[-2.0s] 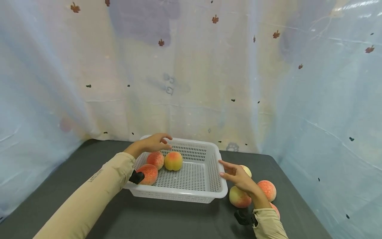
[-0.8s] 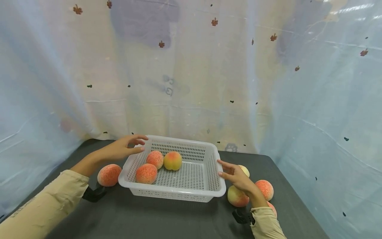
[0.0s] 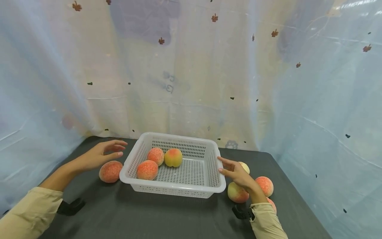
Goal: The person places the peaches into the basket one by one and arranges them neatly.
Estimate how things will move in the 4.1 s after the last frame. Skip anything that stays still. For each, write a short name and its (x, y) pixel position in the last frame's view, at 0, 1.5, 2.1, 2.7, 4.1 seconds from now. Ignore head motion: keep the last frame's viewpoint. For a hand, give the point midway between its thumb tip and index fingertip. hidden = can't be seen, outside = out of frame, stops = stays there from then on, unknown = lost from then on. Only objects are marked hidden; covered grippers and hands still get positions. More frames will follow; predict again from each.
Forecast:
orange-red peach: (110, 172) (110, 171) (105, 167) (104, 159) (116, 148)
left hand: (122, 150) (110, 170) (103, 166) (100, 157) (113, 146)

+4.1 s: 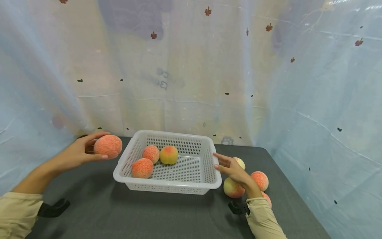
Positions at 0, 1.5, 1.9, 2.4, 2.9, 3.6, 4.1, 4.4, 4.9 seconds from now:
orange-red peach: (108, 147) (138, 150) (144, 153) (150, 157) (154, 162) (159, 168) (159, 170) (160, 172) (160, 174)
left hand: (106, 145) (138, 149) (143, 152) (150, 157) (154, 162) (157, 168) (158, 172) stops

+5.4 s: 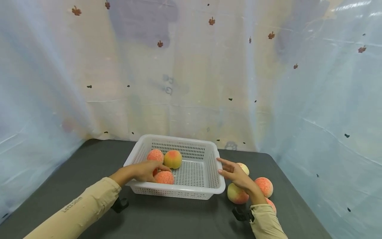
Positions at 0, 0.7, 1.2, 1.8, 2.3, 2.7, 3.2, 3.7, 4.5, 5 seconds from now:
left hand: (162, 180) (158, 172) (141, 144) (133, 142) (132, 148) (133, 154) stops
right hand: (216, 165) (216, 165) (215, 165) (215, 165) (215, 165) (215, 165) (224, 166) (229, 175) (236, 186) (233, 189)

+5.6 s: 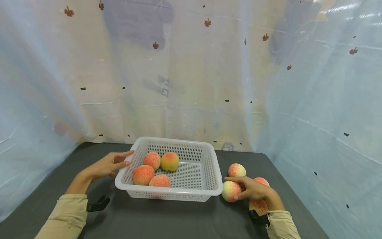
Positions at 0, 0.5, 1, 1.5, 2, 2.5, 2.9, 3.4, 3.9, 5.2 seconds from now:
pale yellow peach with pink blush: (232, 191) (234, 183) (236, 173) (236, 169) (234, 167) (226, 163) (213, 162) (202, 163) (187, 167) (175, 145)
right hand: (227, 189) (231, 181) (234, 170) (234, 165) (232, 164) (224, 160) (211, 159) (199, 161) (185, 165) (173, 143)

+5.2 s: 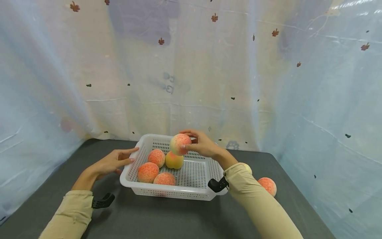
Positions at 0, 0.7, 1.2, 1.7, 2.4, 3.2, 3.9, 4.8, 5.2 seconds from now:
pale yellow peach with pink blush: (180, 144) (178, 154) (180, 163) (180, 169) (184, 173) stops
right hand: (178, 142) (175, 151) (176, 160) (177, 166) (175, 164) (183, 152) (199, 144) (223, 145) (231, 151)

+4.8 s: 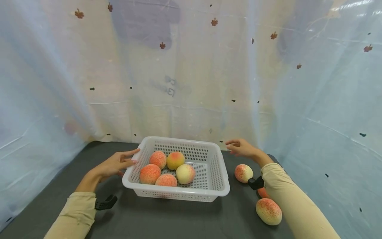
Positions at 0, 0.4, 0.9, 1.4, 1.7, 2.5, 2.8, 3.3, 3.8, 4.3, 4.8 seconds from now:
red and cream speckled peach: (244, 173) (244, 173) (244, 173) (244, 173) (245, 173) (248, 176) (244, 167) (240, 154) (222, 146) (206, 133) (196, 140)
right hand: (224, 146) (231, 153) (236, 164) (238, 169) (242, 170) (244, 173) (241, 165) (239, 150) (223, 141) (208, 130) (195, 138)

